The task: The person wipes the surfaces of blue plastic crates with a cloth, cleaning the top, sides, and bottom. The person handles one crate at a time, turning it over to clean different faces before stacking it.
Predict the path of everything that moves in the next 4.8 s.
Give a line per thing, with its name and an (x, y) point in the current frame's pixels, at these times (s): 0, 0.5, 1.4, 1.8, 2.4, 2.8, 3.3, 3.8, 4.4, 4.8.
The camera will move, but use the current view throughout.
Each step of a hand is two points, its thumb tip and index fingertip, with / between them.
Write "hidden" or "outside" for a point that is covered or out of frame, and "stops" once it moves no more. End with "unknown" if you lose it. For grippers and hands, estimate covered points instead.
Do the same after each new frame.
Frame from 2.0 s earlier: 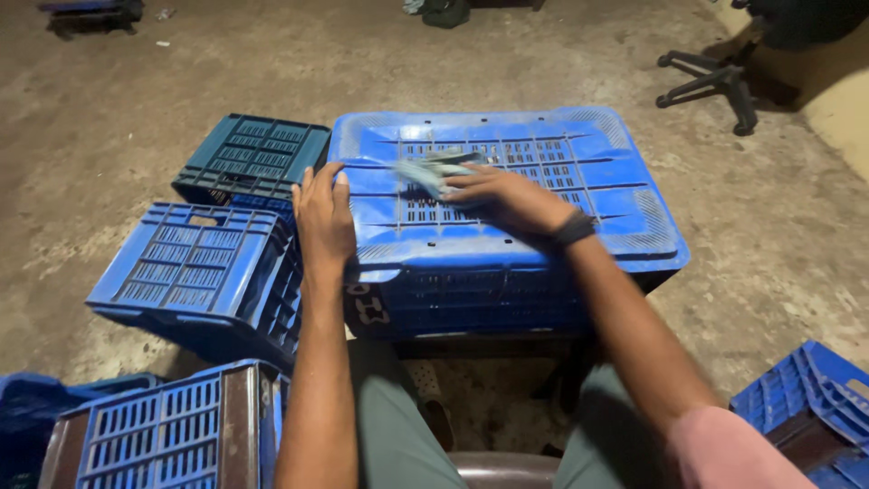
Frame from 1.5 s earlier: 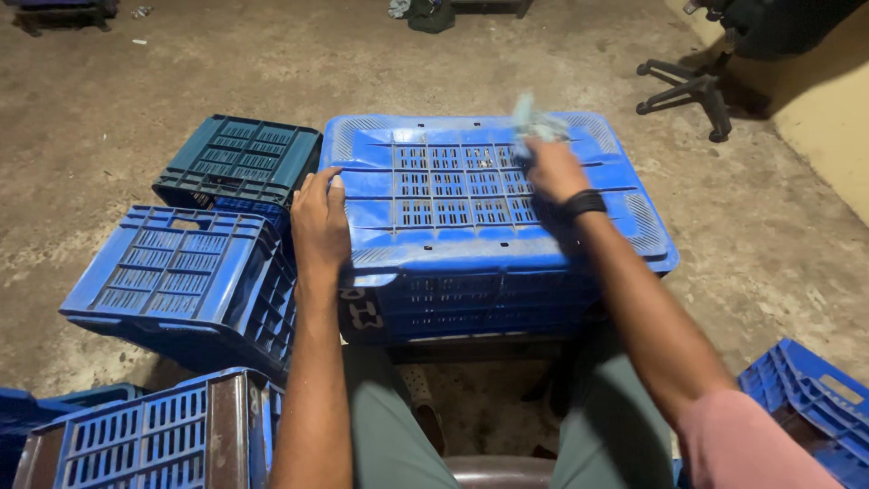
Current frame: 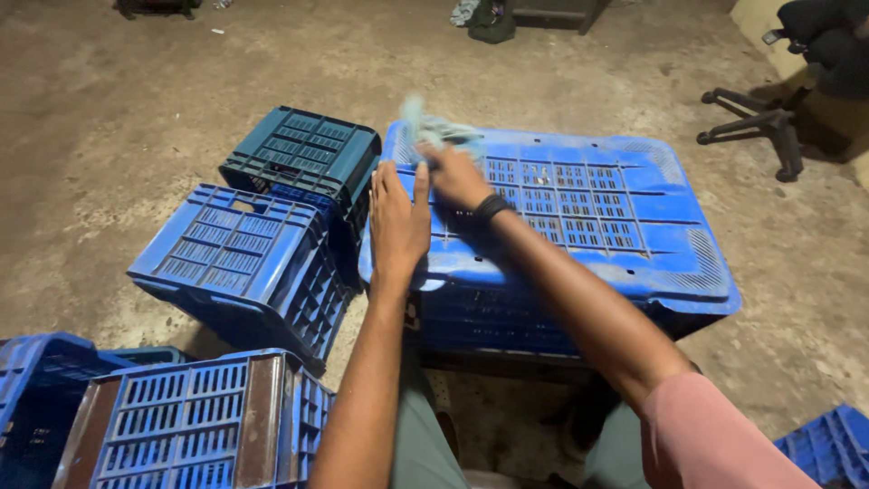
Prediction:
light blue cleaning cloth: (437, 136) (420, 116) (499, 122) (417, 205) (614, 243) (393, 233) (388, 177) (511, 237) (504, 218) (598, 226)
left hand: (427, 170)/(389, 158) (416, 165)/(383, 159) (409, 170)/(400, 168) (369, 172)/(368, 169) (348, 169)/(379, 169) (276, 204)/(327, 174) (263, 233)/(289, 195) (380, 203)/(367, 178) (422, 213)/(413, 191) (442, 196)/(431, 173)
right hand: (436, 168)/(425, 148) (436, 144)/(421, 132) (490, 147)/(481, 130) (435, 252)/(391, 230) (618, 290)/(601, 258) (417, 300)/(370, 272) (377, 218)/(364, 214) (558, 299)/(506, 254) (511, 265)/(480, 227) (624, 288)/(586, 245)

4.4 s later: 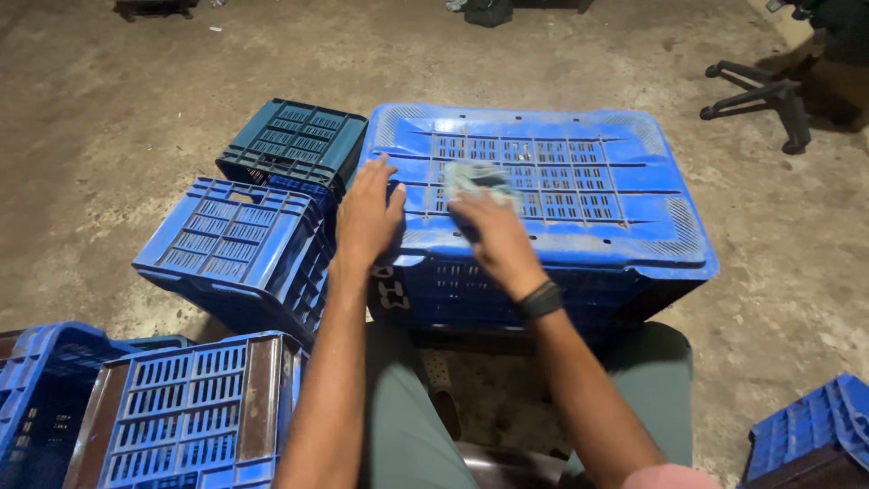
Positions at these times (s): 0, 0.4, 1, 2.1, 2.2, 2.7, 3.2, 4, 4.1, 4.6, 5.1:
light blue cleaning cloth: (479, 189) (571, 193) (544, 184) (557, 198) (495, 208) (626, 197) (483, 176) (588, 139) (571, 133) (371, 132) (571, 108)
left hand: (400, 188)/(392, 167) (419, 171)/(409, 150) (437, 166)/(426, 150) (426, 168)/(417, 153) (424, 167)/(414, 153) (421, 169)/(411, 154) (413, 163)/(402, 151) (416, 156)/(399, 143) (415, 155)/(398, 142) (397, 150)/(391, 137) (399, 148)/(392, 139)
right hand: (489, 234)/(457, 199) (599, 252)/(560, 211) (507, 217)/(486, 188) (593, 247)/(570, 202) (536, 256)/(510, 211) (673, 244)/(645, 200) (482, 207)/(471, 178) (621, 167)/(601, 143) (586, 162)/(577, 144) (380, 171)/(373, 162) (590, 133)/(571, 108)

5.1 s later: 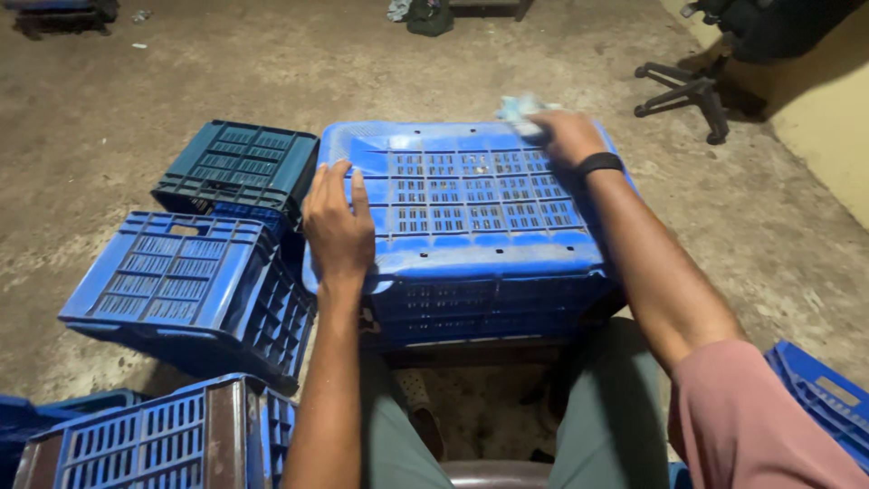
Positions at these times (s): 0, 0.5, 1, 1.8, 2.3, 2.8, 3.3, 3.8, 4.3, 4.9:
light blue cleaning cloth: (527, 117) (474, 115) (335, 156) (467, 150) (360, 215) (514, 191) (432, 199) (584, 196) (442, 197) (586, 170)
left hand: (357, 175)/(348, 164) (356, 175)/(346, 167) (341, 172)/(321, 168) (340, 172)/(320, 168) (310, 174)/(317, 179) (340, 174)/(337, 172) (407, 212)/(398, 188) (412, 207)/(401, 186) (420, 206)/(399, 175) (421, 187)/(397, 160)
right hand: (547, 141)/(527, 116) (477, 141)/(463, 119) (347, 195)/(328, 182) (482, 182)/(468, 158) (379, 260)/(344, 234) (553, 233)/(530, 201) (464, 253)/(422, 226) (619, 241)/(582, 210) (475, 245)/(440, 222) (634, 210)/(599, 178)

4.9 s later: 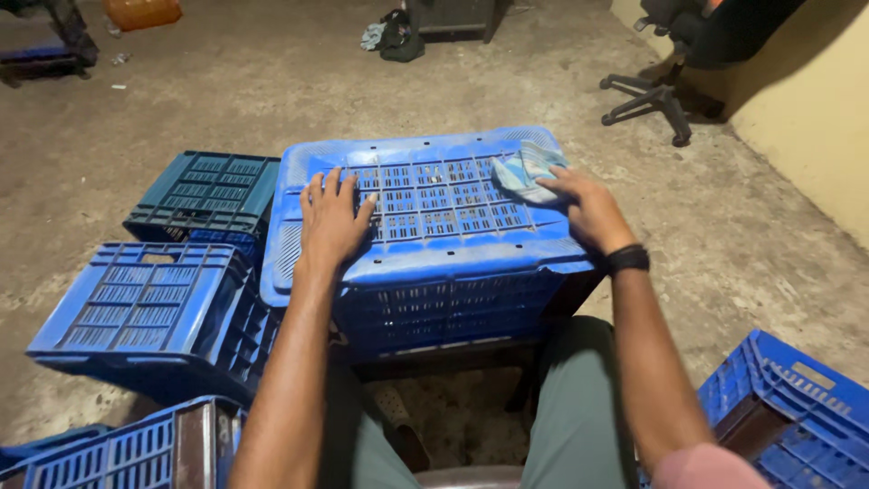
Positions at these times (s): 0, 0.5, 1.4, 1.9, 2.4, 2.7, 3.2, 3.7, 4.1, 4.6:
light blue cleaning cloth: (528, 174) (392, 213) (531, 153) (536, 161) (528, 165) (496, 137) (466, 226) (399, 244) (258, 242) (278, 152)
left hand: (374, 199)/(351, 176) (366, 193)/(344, 172) (383, 206)/(367, 187) (385, 204)/(372, 189) (394, 209)/(375, 190) (387, 208)/(373, 191) (379, 208)/(366, 183) (227, 207)/(253, 193) (198, 222)/(233, 190) (213, 220)/(232, 195)
right hand: (575, 208)/(539, 181) (436, 267)/(393, 237) (568, 165)/(544, 144) (581, 189)/(558, 162) (584, 181)/(550, 159) (533, 151)/(513, 134) (525, 274)/(479, 238) (443, 292)/(401, 257) (295, 270)/(264, 266) (291, 164)/(291, 163)

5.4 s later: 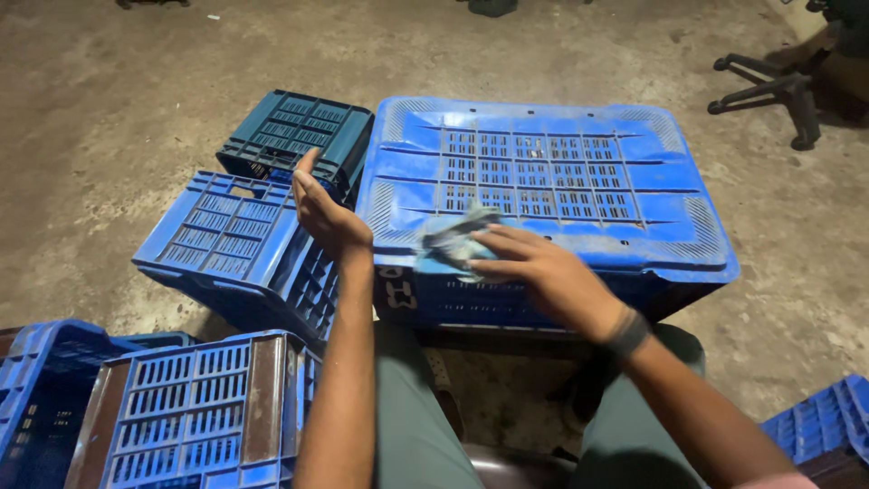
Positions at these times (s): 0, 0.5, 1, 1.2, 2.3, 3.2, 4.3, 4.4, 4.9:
light blue cleaning cloth: (459, 244) (737, 247) (739, 243) (740, 242) (675, 178) (662, 160) (691, 166) (698, 175) (659, 112)
left hand: (297, 175)/(315, 148) (308, 204)/(317, 187) (344, 241)/(371, 228) (322, 196)/(370, 188) (523, 127)/(502, 101) (604, 229)/(572, 148) (608, 226)/(574, 150) stops
right hand: (534, 276)/(472, 260) (784, 306)/(759, 262) (704, 267)/(685, 269) (729, 237)/(717, 221) (687, 230)/(677, 187) (681, 203)/(661, 163) (698, 183)/(721, 180) (701, 202)/(721, 189) (663, 135)/(682, 104)

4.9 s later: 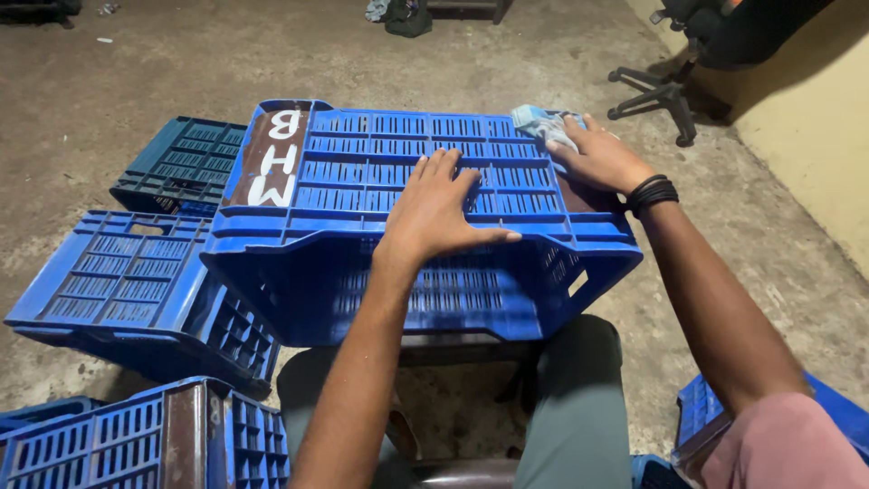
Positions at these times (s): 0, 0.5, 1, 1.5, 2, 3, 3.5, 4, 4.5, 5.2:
light blue cleaning cloth: (547, 128) (596, 202) (488, 213) (536, 228) (469, 224) (463, 219) (347, 236) (471, 214) (296, 247) (277, 248)
left hand: (512, 242)/(474, 170) (512, 242)/(475, 169) (433, 140)/(435, 142) (242, 134)/(227, 145) (257, 158)/(247, 165) (253, 159)/(264, 176) (212, 154)/(250, 142) (214, 149)/(265, 163) (208, 150)/(245, 154) (178, 162)/(215, 170)
right hand: (552, 149)/(566, 119) (587, 230)/(586, 196) (472, 252)/(469, 217) (485, 250)/(497, 219) (478, 269)/(456, 221) (468, 260)/(451, 213) (330, 278)/(317, 232) (460, 248)/(455, 206) (271, 308)/(254, 267) (294, 283)/(263, 263)

